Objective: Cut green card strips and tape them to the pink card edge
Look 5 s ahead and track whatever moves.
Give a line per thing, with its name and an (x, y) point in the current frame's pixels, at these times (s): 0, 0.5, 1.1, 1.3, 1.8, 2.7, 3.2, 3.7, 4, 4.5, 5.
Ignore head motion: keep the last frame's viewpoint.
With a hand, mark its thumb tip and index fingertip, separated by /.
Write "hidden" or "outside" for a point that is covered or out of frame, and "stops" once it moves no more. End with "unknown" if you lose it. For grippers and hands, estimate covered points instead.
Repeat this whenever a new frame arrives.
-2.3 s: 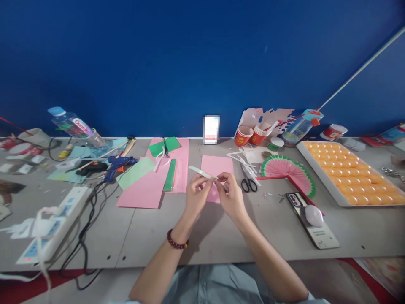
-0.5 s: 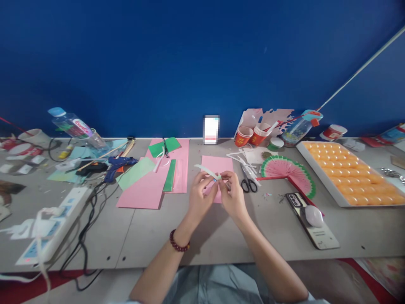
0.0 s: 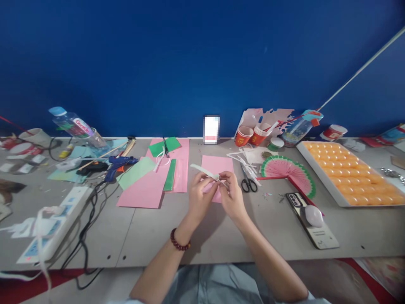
light green card strip: (207, 172) (206, 173) (202, 174) (202, 174) (203, 174) (203, 174) (205, 171) (206, 169) (205, 165) (213, 163) (217, 162)
roll of double-sided tape: hidden hidden hidden hidden hidden (215, 183) (214, 187) (213, 194) (215, 188) stops
left hand: (218, 182)/(219, 180) (214, 179)/(214, 185) (215, 180)/(215, 182) (216, 179)/(215, 184) (214, 178)/(214, 183) (214, 177)/(211, 183) (213, 176)/(211, 177) (212, 176)/(210, 174) (209, 172)/(208, 173) (215, 171)/(213, 171) (217, 171)/(217, 172)
right hand: (221, 184)/(220, 177) (219, 183)/(219, 178) (220, 184)/(219, 179) (220, 184)/(220, 178) (220, 183)/(219, 179) (222, 184)/(219, 178) (219, 184)/(217, 179) (215, 183)/(215, 177) (213, 184)/(214, 176) (237, 183)/(235, 180) (250, 186)/(254, 188)

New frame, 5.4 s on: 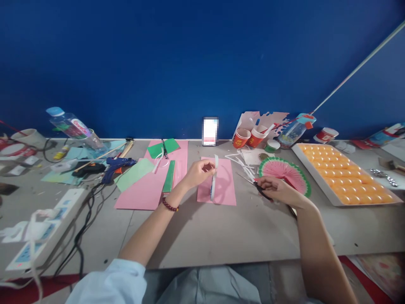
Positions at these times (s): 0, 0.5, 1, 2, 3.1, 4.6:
light green card strip: (216, 165) (217, 166) (220, 169) (226, 174) stops
roll of double-sided tape: (213, 188) (215, 190) (217, 193) (217, 200) stops
black-handled scissors: (256, 184) (250, 190) (244, 191) (243, 193) stops
left hand: (217, 170)/(215, 170) (218, 169)/(216, 172) (222, 172)/(219, 176) (228, 179)/(224, 183) (228, 180)/(223, 183) (227, 175)/(222, 178)
right hand: (258, 191)/(257, 187) (252, 194)/(255, 192) (245, 195)/(248, 192) (246, 199)/(249, 196) stops

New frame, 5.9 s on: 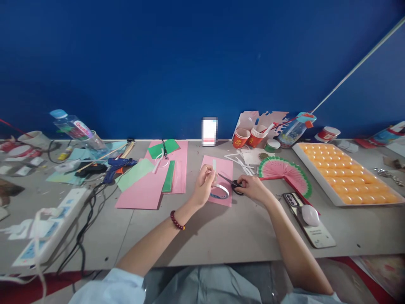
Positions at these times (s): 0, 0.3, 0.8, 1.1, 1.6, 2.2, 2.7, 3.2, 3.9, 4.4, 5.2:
light green card strip: (214, 167) (215, 167) (211, 171) (220, 176) (222, 170) (230, 179) (232, 181) (231, 182) (217, 186) (222, 196) (216, 186)
roll of double-sided tape: (219, 193) (219, 194) (258, 172) (252, 168) stops
left hand: (217, 170)/(215, 176) (218, 174)/(216, 179) (209, 178)/(209, 181) (213, 185)/(216, 185) (217, 187)/(218, 185) (223, 194)/(225, 190) (225, 195)/(227, 190) (223, 195)/(221, 182) (214, 185)/(212, 174) (215, 188)/(215, 187) (212, 185)/(213, 188)
right hand: (236, 188)/(239, 186) (227, 195)/(224, 191) (250, 169)/(253, 170) (248, 169)/(250, 169) (222, 176)/(223, 178) (234, 171)/(236, 174) (241, 167)/(243, 170) (243, 167)/(246, 170) (218, 187)/(219, 189) (218, 187)/(218, 190) (219, 186)/(217, 185)

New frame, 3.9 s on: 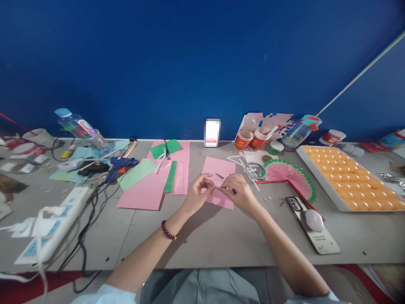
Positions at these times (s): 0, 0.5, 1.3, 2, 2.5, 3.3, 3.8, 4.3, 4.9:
light green card strip: (220, 188) (224, 198) (219, 188) (219, 189) (218, 189) (225, 201) stops
left hand: (217, 187)/(214, 176) (217, 190)/(217, 189) (214, 187)/(215, 190) (215, 190)/(218, 193) stops

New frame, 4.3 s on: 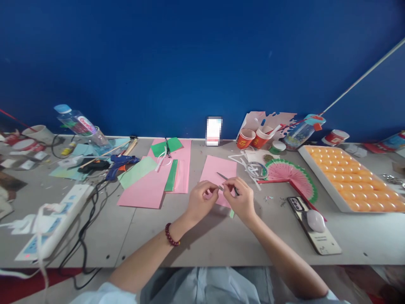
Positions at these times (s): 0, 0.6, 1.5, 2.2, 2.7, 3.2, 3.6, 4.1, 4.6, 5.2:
light green card strip: (225, 200) (225, 200) (221, 191) (220, 199) (220, 199) (220, 199) (220, 199) (220, 199) (220, 192) (214, 172)
left hand: (216, 190)/(219, 194) (217, 190)/(219, 193) (218, 189)/(219, 195) (218, 190)/(219, 195) (216, 188)/(218, 191) (217, 190)/(219, 194) (218, 191)/(219, 196) (218, 190)/(219, 194) (217, 189)/(218, 194) (200, 175)/(199, 179)
right hand: (227, 186)/(223, 189) (224, 188)/(219, 189) (224, 186)/(223, 187) (222, 188)/(222, 190) (225, 187)/(221, 187) (224, 189)/(217, 190) (225, 190)/(220, 191) (224, 189)/(219, 189) (227, 186)/(225, 187) (249, 171)/(250, 173)

